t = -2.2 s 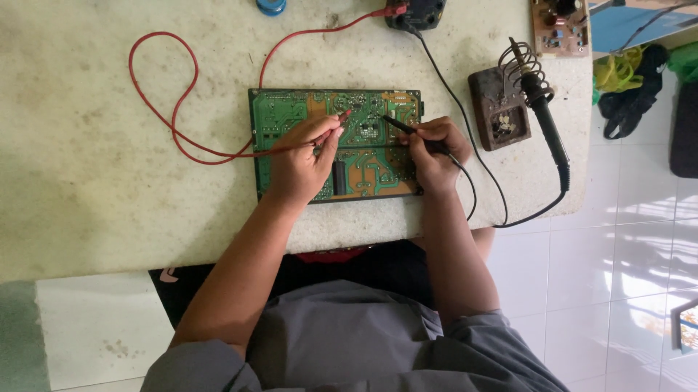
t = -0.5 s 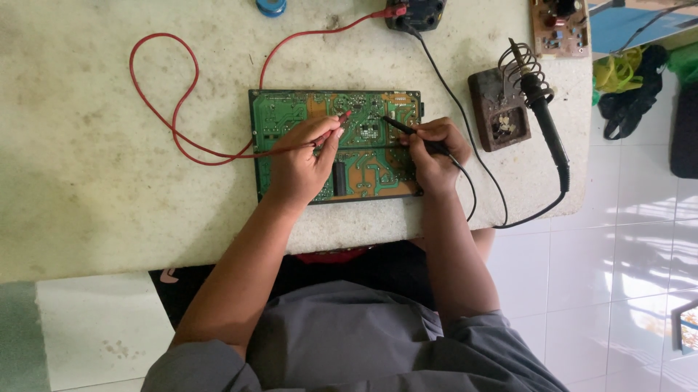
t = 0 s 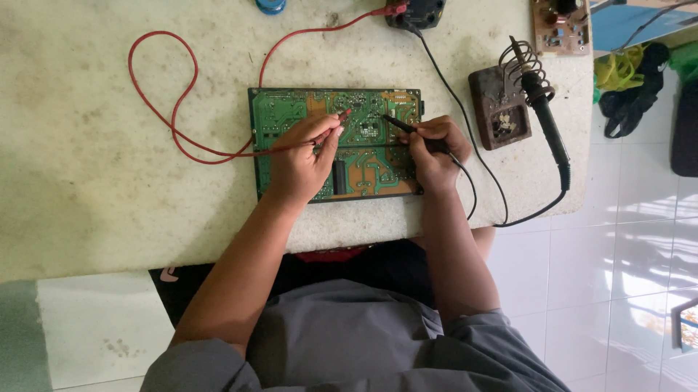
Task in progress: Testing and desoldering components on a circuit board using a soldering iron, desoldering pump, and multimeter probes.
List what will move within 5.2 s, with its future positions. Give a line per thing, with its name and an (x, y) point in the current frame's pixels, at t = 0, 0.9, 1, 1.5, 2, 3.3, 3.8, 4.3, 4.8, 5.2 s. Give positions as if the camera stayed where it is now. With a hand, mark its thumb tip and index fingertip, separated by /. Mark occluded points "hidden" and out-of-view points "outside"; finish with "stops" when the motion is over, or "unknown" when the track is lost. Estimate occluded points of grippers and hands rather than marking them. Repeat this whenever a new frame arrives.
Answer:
black multimeter probe: (414, 132) (416, 131) (415, 131) (418, 131) (408, 164) stops
right hand: (410, 131)/(417, 136) (410, 131)/(418, 135) (410, 131)/(419, 136) (414, 132)/(424, 139) (407, 163)/(415, 174) stops

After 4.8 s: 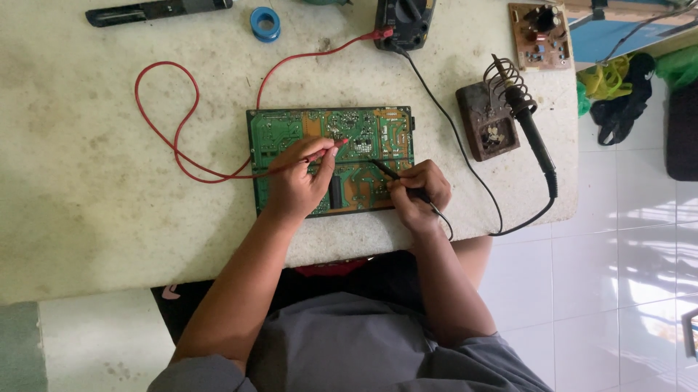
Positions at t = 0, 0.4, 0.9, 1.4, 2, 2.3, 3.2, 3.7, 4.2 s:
red multimeter probe: (322, 152) (322, 153) (319, 158) (310, 161) stops
black multimeter probe: (398, 179) (399, 178) (400, 178) (399, 178) (400, 180) (385, 183) stops
left hand: (335, 147)/(334, 145) (335, 147)/(335, 145) (330, 152)/(331, 151) (319, 153)/(321, 160) stops
right hand: (398, 181)/(405, 188) (399, 181)/(406, 188) (399, 180)/(406, 187) (398, 180)/(405, 188) (399, 181)/(405, 189) (384, 184)/(390, 190) stops

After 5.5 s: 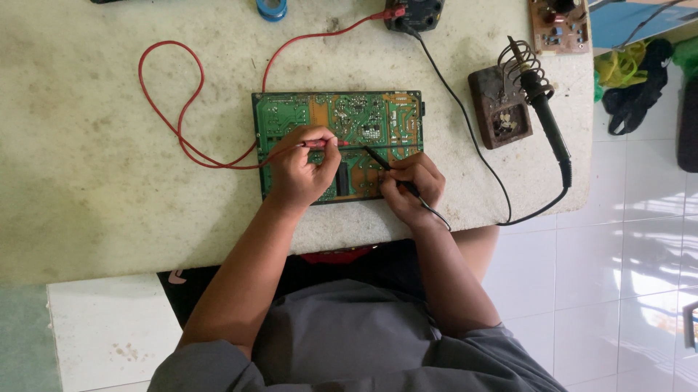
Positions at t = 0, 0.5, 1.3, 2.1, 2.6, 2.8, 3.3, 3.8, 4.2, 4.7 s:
black multimeter probe: (390, 169) (391, 168) (391, 169) (391, 168) (391, 169) (391, 168) (403, 166) (429, 138) stops
left hand: (330, 136)/(333, 142) (330, 136)/(333, 142) (333, 139)/(335, 145) (323, 128)/(323, 129) stops
right hand: (390, 171)/(394, 178) (390, 171)/(394, 178) (390, 171)/(394, 177) (391, 171)/(394, 176) (390, 171)/(394, 176) (390, 171)/(395, 176) (402, 167)/(409, 172) (431, 139)/(440, 145) stops

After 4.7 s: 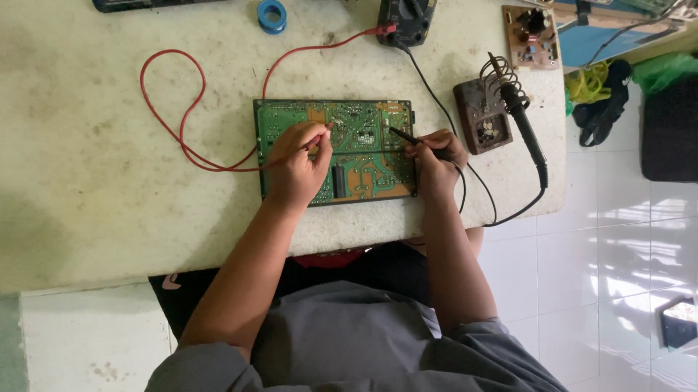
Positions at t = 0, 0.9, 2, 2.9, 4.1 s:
red multimeter probe: (314, 142) (313, 142) (316, 140) (333, 143) (332, 141)
left hand: (325, 132)/(325, 134) (324, 132)/(324, 134) (328, 133)/(328, 133) (344, 140)/(347, 140) (345, 138)/(344, 136)

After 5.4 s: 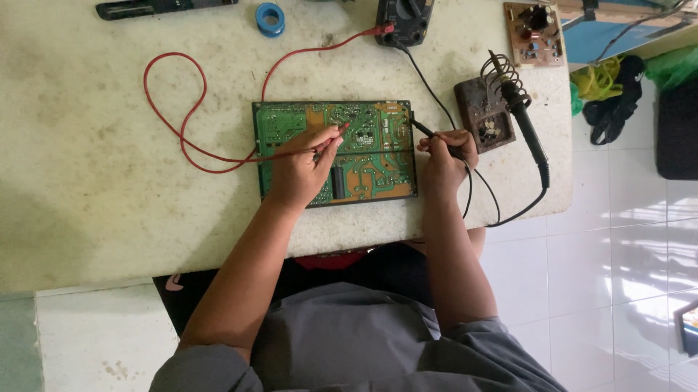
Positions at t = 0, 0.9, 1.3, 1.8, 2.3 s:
red multimeter probe: (328, 142) (328, 141) (328, 141) (322, 138) (204, 76)
black multimeter probe: (434, 137) (434, 138) (434, 137) (440, 137) (471, 118)
left hand: (341, 139)/(340, 135) (340, 138)/(339, 135) (341, 137)/(340, 134) (330, 136)/(329, 132) (223, 71)/(221, 72)
right hand: (434, 139)/(442, 144) (435, 141)/(441, 145) (434, 141)/(441, 145) (442, 141)/(450, 146) (464, 116)/(471, 113)

